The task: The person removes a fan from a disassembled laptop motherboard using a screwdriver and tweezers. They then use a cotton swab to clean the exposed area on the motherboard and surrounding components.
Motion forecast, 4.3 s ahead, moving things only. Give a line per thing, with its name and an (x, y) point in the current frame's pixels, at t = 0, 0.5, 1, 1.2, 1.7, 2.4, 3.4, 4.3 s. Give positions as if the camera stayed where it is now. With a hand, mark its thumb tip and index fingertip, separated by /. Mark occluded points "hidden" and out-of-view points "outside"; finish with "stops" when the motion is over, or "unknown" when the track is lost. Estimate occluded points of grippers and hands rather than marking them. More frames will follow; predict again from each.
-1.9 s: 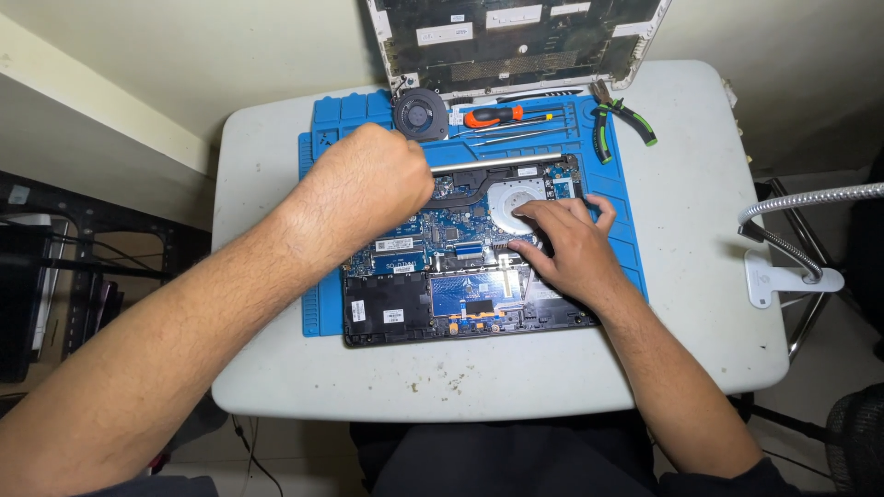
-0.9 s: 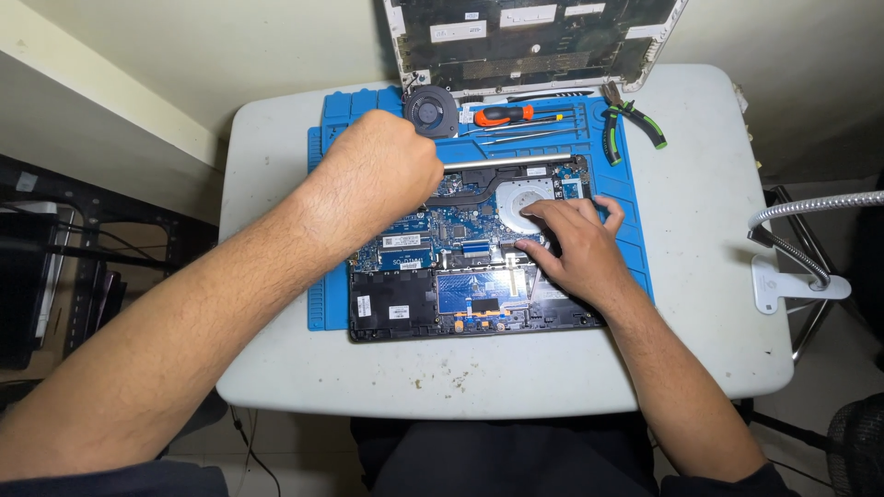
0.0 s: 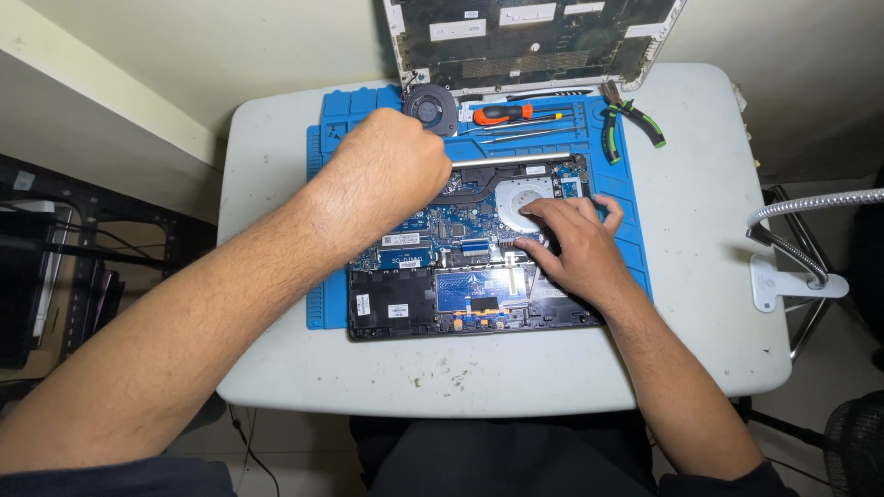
thin tweezers with cotton swab tip: hidden hidden hidden hidden hidden (484, 207) (518, 222) (391, 172)
left hand: (408, 167)/(402, 177) (410, 157)/(408, 166) (414, 164)/(416, 169) (419, 168)/(411, 179) (411, 169)/(400, 181) (447, 201)/(432, 194) (486, 217)/(493, 212) (333, 139)/(349, 180)
right hand: (520, 242)/(525, 211) (520, 242)/(525, 212) (519, 242)/(525, 211) (519, 242)/(525, 212) (520, 241)/(526, 210) (532, 229)/(536, 218) (541, 219)/(540, 218) (521, 235)/(528, 217)

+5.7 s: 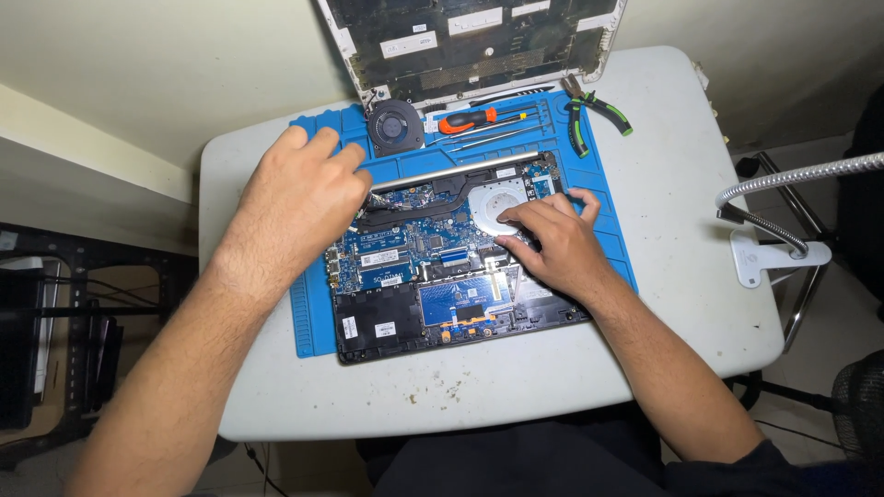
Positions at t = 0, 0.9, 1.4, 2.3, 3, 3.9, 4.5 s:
left hand: (355, 178)/(350, 183) (365, 161)/(358, 174) (368, 165)/(358, 182) (373, 160)/(369, 170) (369, 161)/(361, 173) (363, 163)/(360, 171) (368, 162)/(370, 164)

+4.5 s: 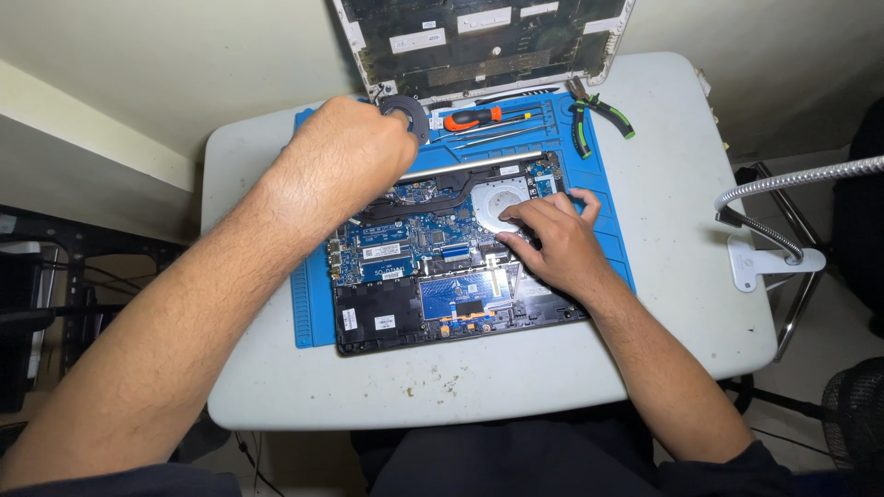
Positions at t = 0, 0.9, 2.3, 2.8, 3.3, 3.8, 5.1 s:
thin tweezers with cotton swab tip: hidden hidden (475, 225) (475, 231) (325, 192) (314, 200) (326, 196)
left hand: (374, 153)/(377, 155) (362, 157)/(356, 167) (459, 223)/(454, 219) (459, 227)/(455, 223) (310, 197)/(303, 182) (294, 196)/(280, 201) (292, 178)/(296, 186)

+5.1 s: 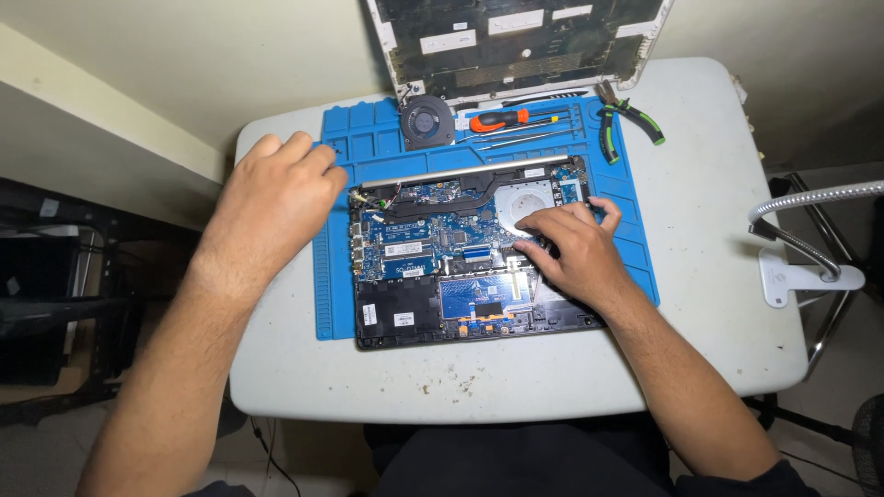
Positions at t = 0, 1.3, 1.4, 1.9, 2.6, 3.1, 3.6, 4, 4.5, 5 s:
thin tweezers with cotton swab tip: (355, 195) (379, 201) (378, 201) (358, 189) stops
left hand: (324, 176)/(327, 184) (356, 177)/(340, 189) (352, 177)/(337, 191) (329, 162)/(336, 166) (327, 162)/(326, 173) (332, 159)/(334, 169) (334, 162)/(326, 178) (337, 161)/(333, 176) (308, 155)/(324, 189) (302, 155)/(318, 188)

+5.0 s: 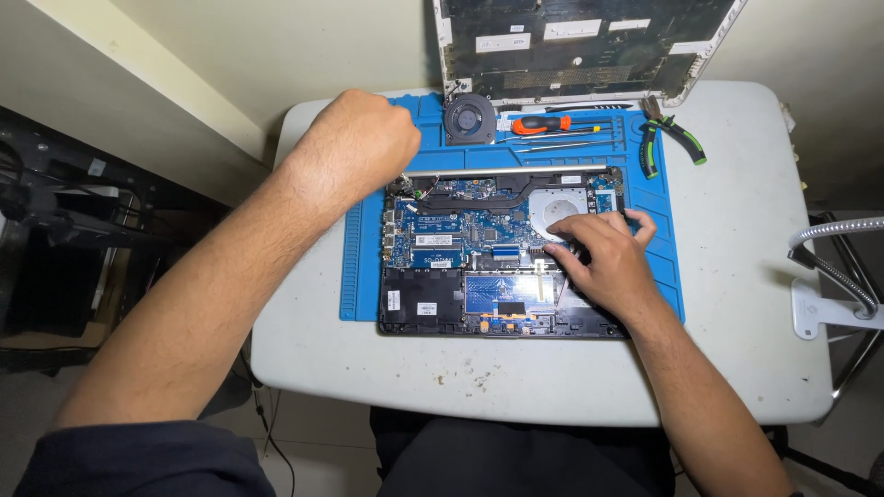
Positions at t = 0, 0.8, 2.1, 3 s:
thin tweezers with cotton swab tip: (405, 178) (410, 189) (509, 257) (369, 208)
left hand: (350, 137)/(362, 169) (378, 175)/(352, 192) (486, 261)/(482, 271) (349, 209)/(345, 205)
right hand: (547, 249)/(552, 235) (549, 244)/(553, 228) (548, 247)/(546, 251) (537, 267)/(545, 226)

